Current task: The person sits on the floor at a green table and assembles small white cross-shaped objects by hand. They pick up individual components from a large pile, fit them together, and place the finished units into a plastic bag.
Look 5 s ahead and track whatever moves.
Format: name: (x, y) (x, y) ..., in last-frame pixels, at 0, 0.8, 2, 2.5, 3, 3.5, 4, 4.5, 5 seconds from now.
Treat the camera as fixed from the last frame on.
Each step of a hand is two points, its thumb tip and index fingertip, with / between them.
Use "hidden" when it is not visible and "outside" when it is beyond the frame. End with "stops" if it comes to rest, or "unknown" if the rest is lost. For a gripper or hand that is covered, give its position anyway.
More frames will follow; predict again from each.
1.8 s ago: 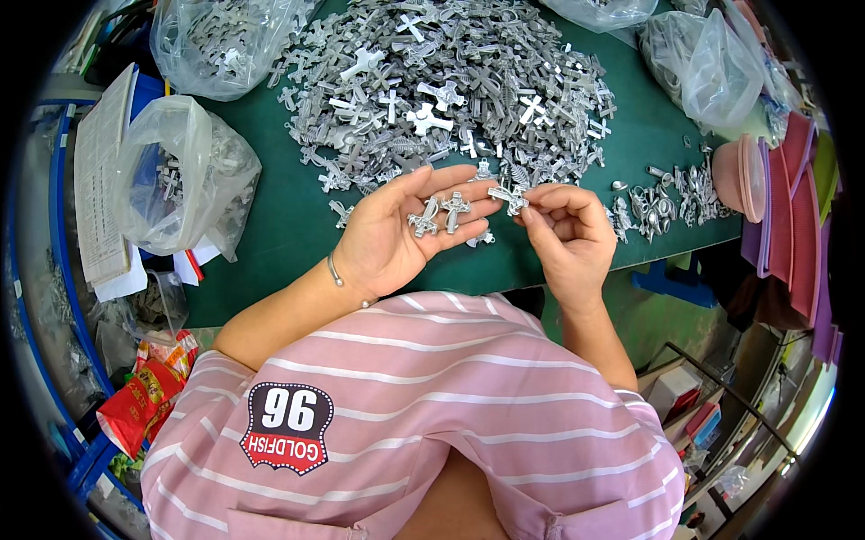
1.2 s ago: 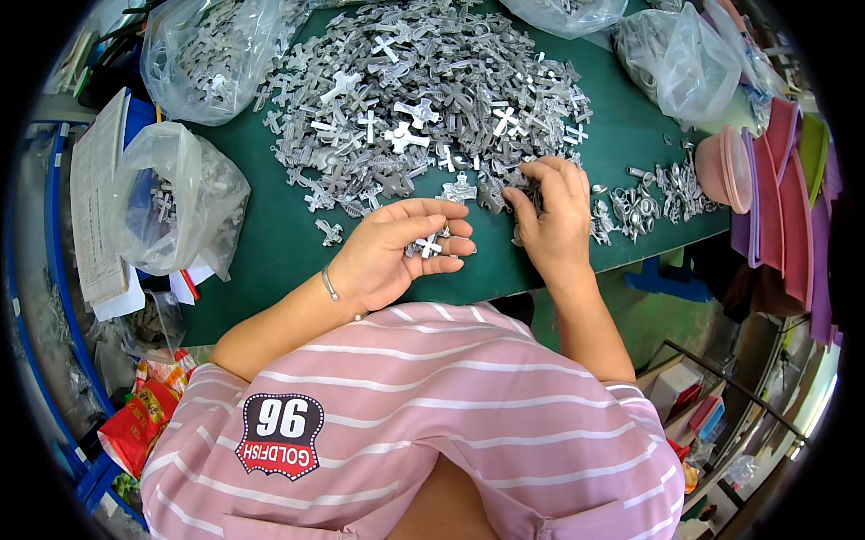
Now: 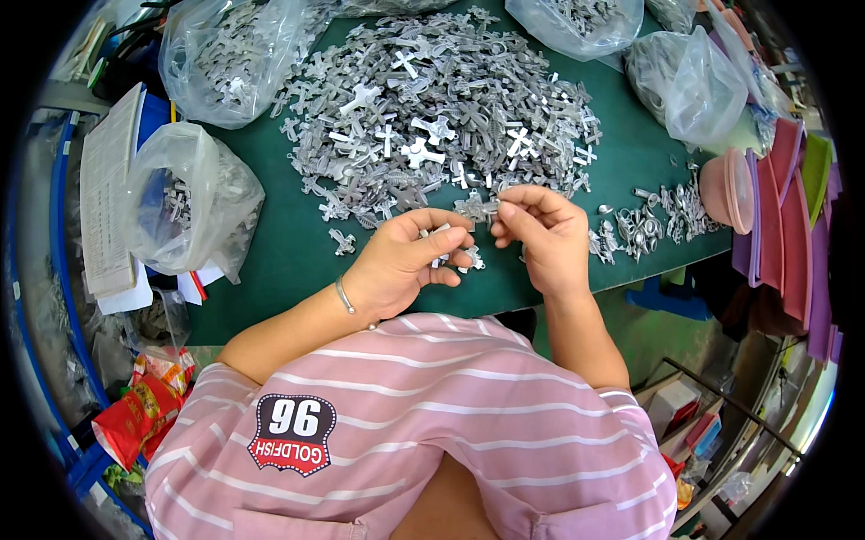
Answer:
small bunch of silver crosses: (438, 246) (209, 220) hidden hidden hidden hidden hidden hidden hidden
silver cross pendant: (487, 207) (269, 172) hidden hidden hidden hidden hidden hidden hidden
small bunch of silver crosses: hidden hidden (311, 236) (324, 236) (351, 272) (349, 268) (351, 264) (359, 271) (362, 268)
silver cross pendant: hidden hidden (366, 193) (372, 225) hidden hidden hidden hidden hidden
left hand: (454, 227)/(464, 228) (254, 200)/(251, 188) (332, 224)/(338, 216) (348, 224)/(358, 215) (355, 230)/(369, 234) (354, 218)/(369, 220) (352, 220)/(373, 218) (361, 230)/(372, 234) (364, 227)/(378, 228)
right hand: (505, 207)/(502, 193) (518, 216)/(506, 211) (384, 196)/(376, 187) (395, 215)/(381, 215) (368, 157)/(364, 146) (383, 208)/(378, 205) (408, 206)/(396, 206) (389, 193)/(384, 179) (414, 203)/(405, 193)

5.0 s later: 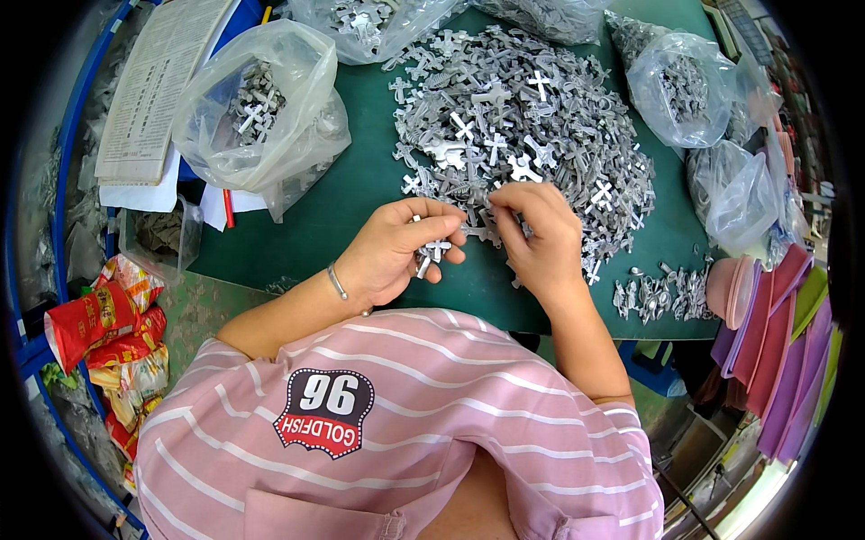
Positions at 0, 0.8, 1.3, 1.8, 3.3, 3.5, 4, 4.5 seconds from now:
silver cross pendant: (487, 211) (465, 228) hidden hidden hidden hidden hidden hidden
silver cross pendant: hidden hidden (509, 189) (481, 223) hidden hidden hidden hidden
small bunch of silver crosses: hidden hidden hidden hidden (572, 188) (550, 211) (515, 233) (432, 247)
left hand: (451, 215)/(459, 221) (449, 213)/(465, 215) (452, 222)/(455, 220) (457, 212)/(466, 220) (475, 214)/(482, 202) (487, 223)/(494, 212) (496, 226)/(501, 224) (449, 215)/(454, 228)
right hand: (501, 210)/(501, 199) (478, 253)/(479, 241) (516, 201)/(516, 189) (499, 237)/(495, 223) (581, 201)/(583, 186) (565, 208)/(558, 204) (537, 232)/(523, 223) (475, 202)/(473, 189)

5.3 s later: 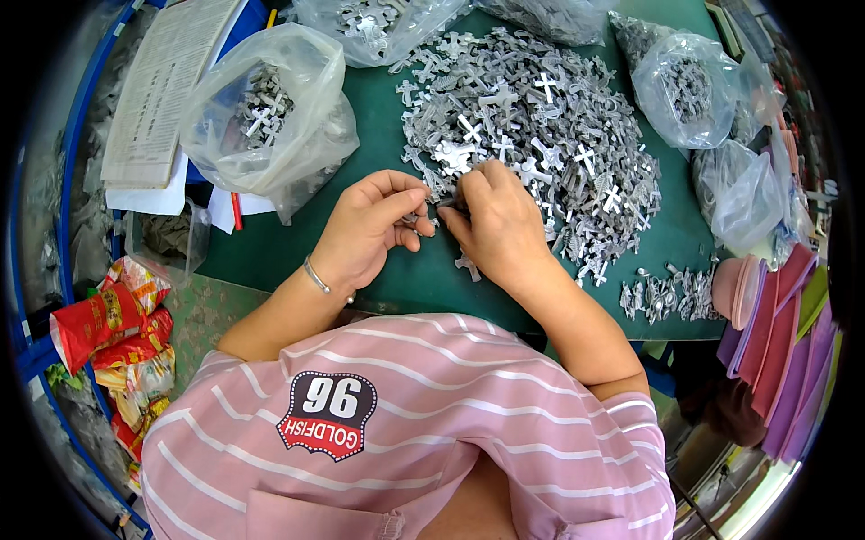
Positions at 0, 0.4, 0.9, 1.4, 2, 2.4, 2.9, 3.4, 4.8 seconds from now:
small bunch of silver crosses: (409, 219) (416, 229) (425, 242) (400, 249) (409, 242) (394, 241) (406, 233) (371, 234) (415, 251)
left hand: (416, 191)/(423, 193) (433, 208)/(436, 212) (437, 216)/(446, 214) (416, 213)/(429, 224) (427, 201)/(438, 209) (406, 208)/(410, 216) (419, 207)/(429, 208) (369, 204)/(381, 207) (414, 211)/(431, 222)
right hand: (456, 212)/(469, 193) (469, 217)/(466, 206) (492, 212)/(486, 197) (449, 202)/(450, 187) (469, 231)/(466, 207) (456, 196)/(464, 191) (468, 230)/(469, 221) (444, 207)/(454, 197) (463, 225)/(447, 203)

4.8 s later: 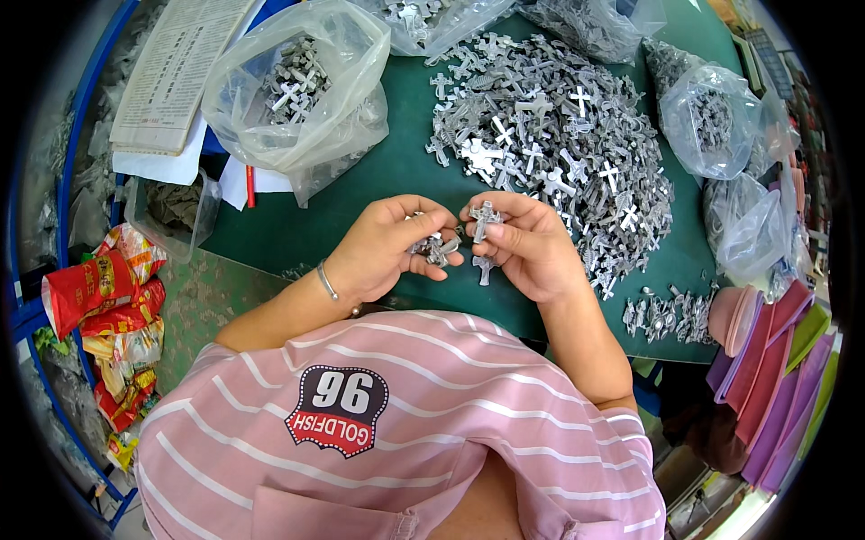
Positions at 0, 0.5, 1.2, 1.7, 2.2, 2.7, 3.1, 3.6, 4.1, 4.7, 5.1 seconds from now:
small bunch of silver crosses: (434, 247) (400, 217) (436, 220) (562, 224) hidden hidden hidden hidden hidden hidden hidden
wide ornate silver cross: hidden hidden hidden hidden hidden (584, 251) (555, 248) (522, 242) (485, 233) (481, 232) hidden
small bunch of wide silver crosses: hidden hidden hidden hidden hidden hidden hidden (550, 246) (583, 250) hidden hidden
left hand: (439, 207)/(453, 219) (399, 174)/(414, 188) (422, 178)/(451, 187) (566, 252)/(588, 244) (493, 209)/(501, 180) (504, 233)/(511, 215) (535, 242)/(536, 250) (498, 180)/(538, 222) (493, 194)/(523, 220) (496, 190)/(519, 218) (506, 280)/(520, 265)
right hand: (487, 226)/(473, 202) (456, 243)/(456, 216) (505, 246)/(518, 221) (581, 199)/(546, 178) (759, 147)/(755, 133) (594, 250)/(593, 246) (575, 254)/(563, 247) (554, 262)/(564, 241) (599, 246)/(586, 236) (637, 259)/(618, 276) (560, 256)/(564, 240)

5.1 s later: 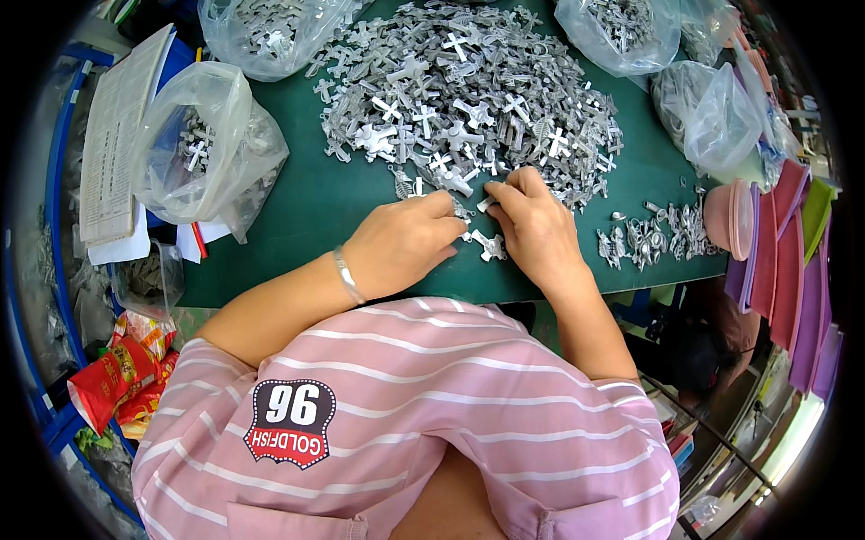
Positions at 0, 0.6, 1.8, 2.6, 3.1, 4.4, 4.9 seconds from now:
small bunch of wide silver crosses: hidden (519, 202) hidden (520, 210) hidden (531, 173) (523, 180)
left hand: (448, 251)/(455, 232) (460, 222)/(467, 209) (413, 250)/(425, 241) (417, 183)/(424, 184) (349, 173)/(352, 167) (372, 154)/(383, 154) (370, 159)/(366, 137)
right hand: (500, 210)/(497, 192) (527, 189)/(511, 180) (490, 205)/(491, 203) (486, 199)/(482, 207) (485, 172)/(484, 164) (542, 157)/(540, 139) (457, 153)/(463, 126)

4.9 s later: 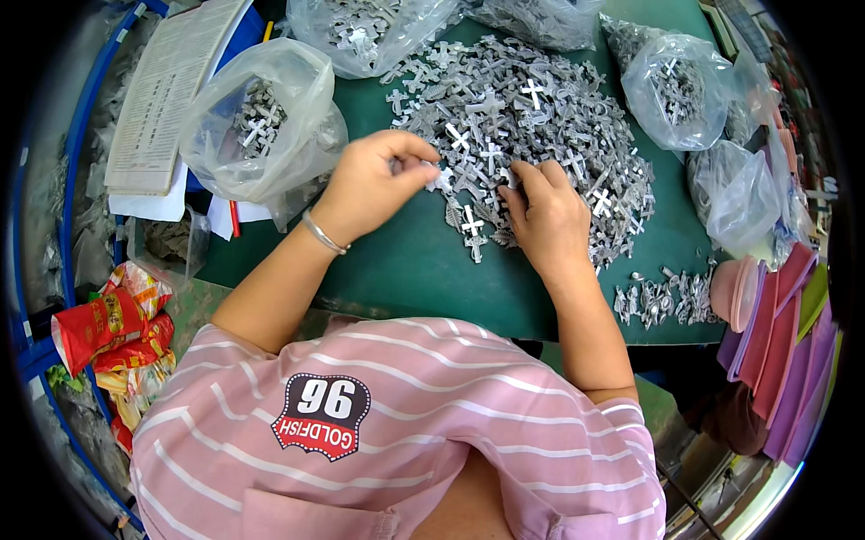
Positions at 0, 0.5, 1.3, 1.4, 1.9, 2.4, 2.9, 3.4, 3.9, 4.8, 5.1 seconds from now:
small bunch of wide silver crosses: (569, 232) (560, 236) (565, 224) (566, 223) (570, 214) (564, 228) (462, 211) (393, 4) hidden hidden hidden
wide ornate silver cross: (510, 177) (533, 198) hidden hidden hidden hidden hidden hidden hidden hidden hidden
left hand: (432, 180)/(433, 158) (447, 168)/(443, 163) (439, 179)/(436, 177) (434, 161)/(429, 143) (431, 132)/(429, 123) (426, 119)/(418, 113) (461, 164)/(488, 183) outside (451, 30)/(456, 28) (504, 208)/(511, 201) (507, 214)/(512, 207)
right hand: (511, 192)/(522, 168) (551, 192)/(538, 185) (496, 114)/(501, 108) (519, 135)/(519, 123) (571, 188)/(569, 165) (572, 202)/(566, 185) (516, 197)/(518, 184) (583, 217)/(585, 209) (590, 195)/(596, 192) (543, 227)/(530, 233) (543, 234)/(532, 240)

